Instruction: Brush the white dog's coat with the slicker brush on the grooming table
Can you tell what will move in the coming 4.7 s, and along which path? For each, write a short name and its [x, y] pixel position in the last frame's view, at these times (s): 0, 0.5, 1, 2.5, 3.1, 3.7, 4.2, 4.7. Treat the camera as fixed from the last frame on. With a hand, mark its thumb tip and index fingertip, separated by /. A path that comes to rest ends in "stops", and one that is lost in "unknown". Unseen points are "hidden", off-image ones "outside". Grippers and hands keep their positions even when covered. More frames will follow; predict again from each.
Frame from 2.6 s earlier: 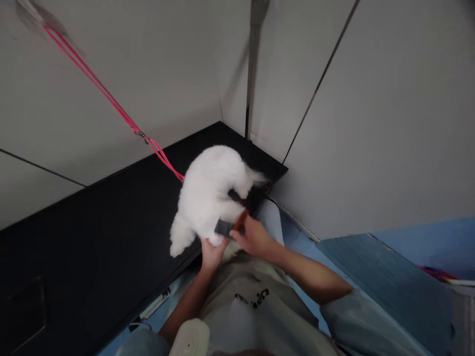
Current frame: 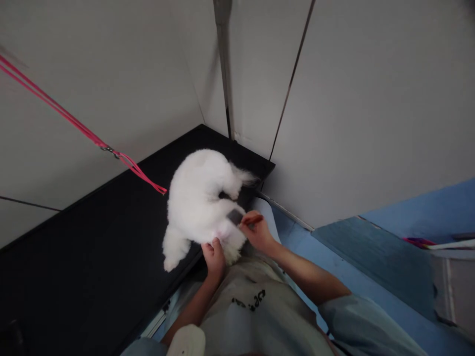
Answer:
slicker brush with wooden handle: [242, 220] [229, 227] [226, 234] [218, 208] [218, 212] [216, 227] [229, 217] [252, 206]
left hand: [215, 238]/[213, 240] [216, 236]/[217, 239] [230, 240]/[227, 242] unknown
right hand: [241, 226]/[241, 226] [232, 229]/[232, 228] [231, 233]/[231, 231] [217, 218]/[220, 215] [218, 222]/[221, 218] [220, 225]/[224, 220] [233, 221]/[235, 218] [243, 217]/[245, 214]

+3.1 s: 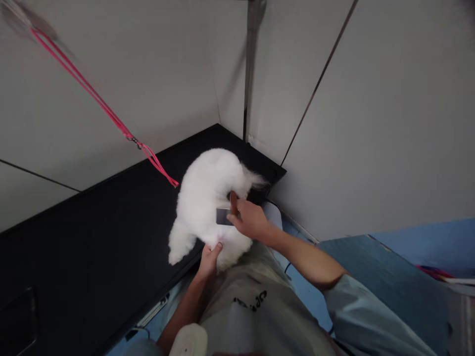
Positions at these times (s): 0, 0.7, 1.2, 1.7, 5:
slicker brush with wooden handle: [228, 214] [224, 228] [238, 220] [261, 212] [231, 207]
right hand: [226, 223]/[229, 220] [229, 227]/[232, 222] [241, 224]/[243, 221] [251, 221]/[253, 218] [225, 218]/[228, 215]

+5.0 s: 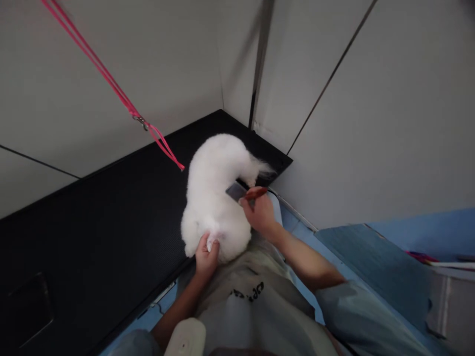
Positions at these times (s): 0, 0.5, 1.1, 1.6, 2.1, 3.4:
slicker brush with wooden handle: [243, 194] [245, 208] [250, 205] [244, 206] [237, 207] [227, 209]
fluffy white dog: hidden [213, 190] [213, 188] [208, 187] [205, 184] [204, 181]
right hand: [237, 205]/[239, 202] [243, 217]/[244, 215] [245, 216]/[246, 214] [241, 212]/[244, 210] [241, 208]/[242, 205] [235, 202]/[237, 198]

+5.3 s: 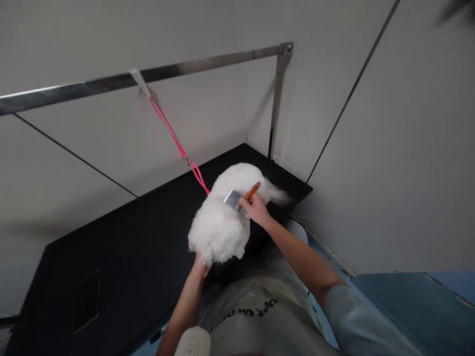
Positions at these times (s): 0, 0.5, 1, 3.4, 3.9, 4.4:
slicker brush with wooden handle: [239, 199] [215, 228] [230, 206] [219, 241] [234, 219] [231, 220]
left hand: [213, 237]/[213, 228] [215, 257]/[212, 242] [219, 264]/[215, 250] unknown
right hand: [236, 209]/[237, 207] [226, 214]/[228, 211] [225, 220]/[226, 217] [223, 232]/[228, 228] [233, 229]/[237, 225] [230, 238]/[235, 233]

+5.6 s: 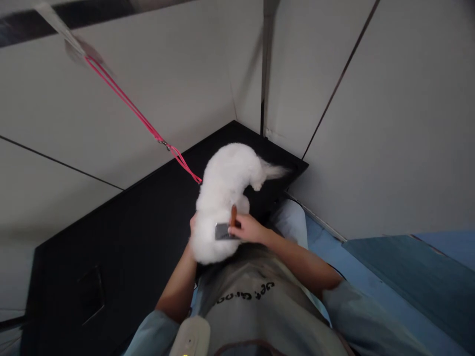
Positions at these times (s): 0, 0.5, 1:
slicker brush with wooden handle: [227, 228] [233, 205] [253, 189]
right hand: [235, 216]/[236, 213] [234, 209]/[235, 205] [247, 195]/[248, 195]

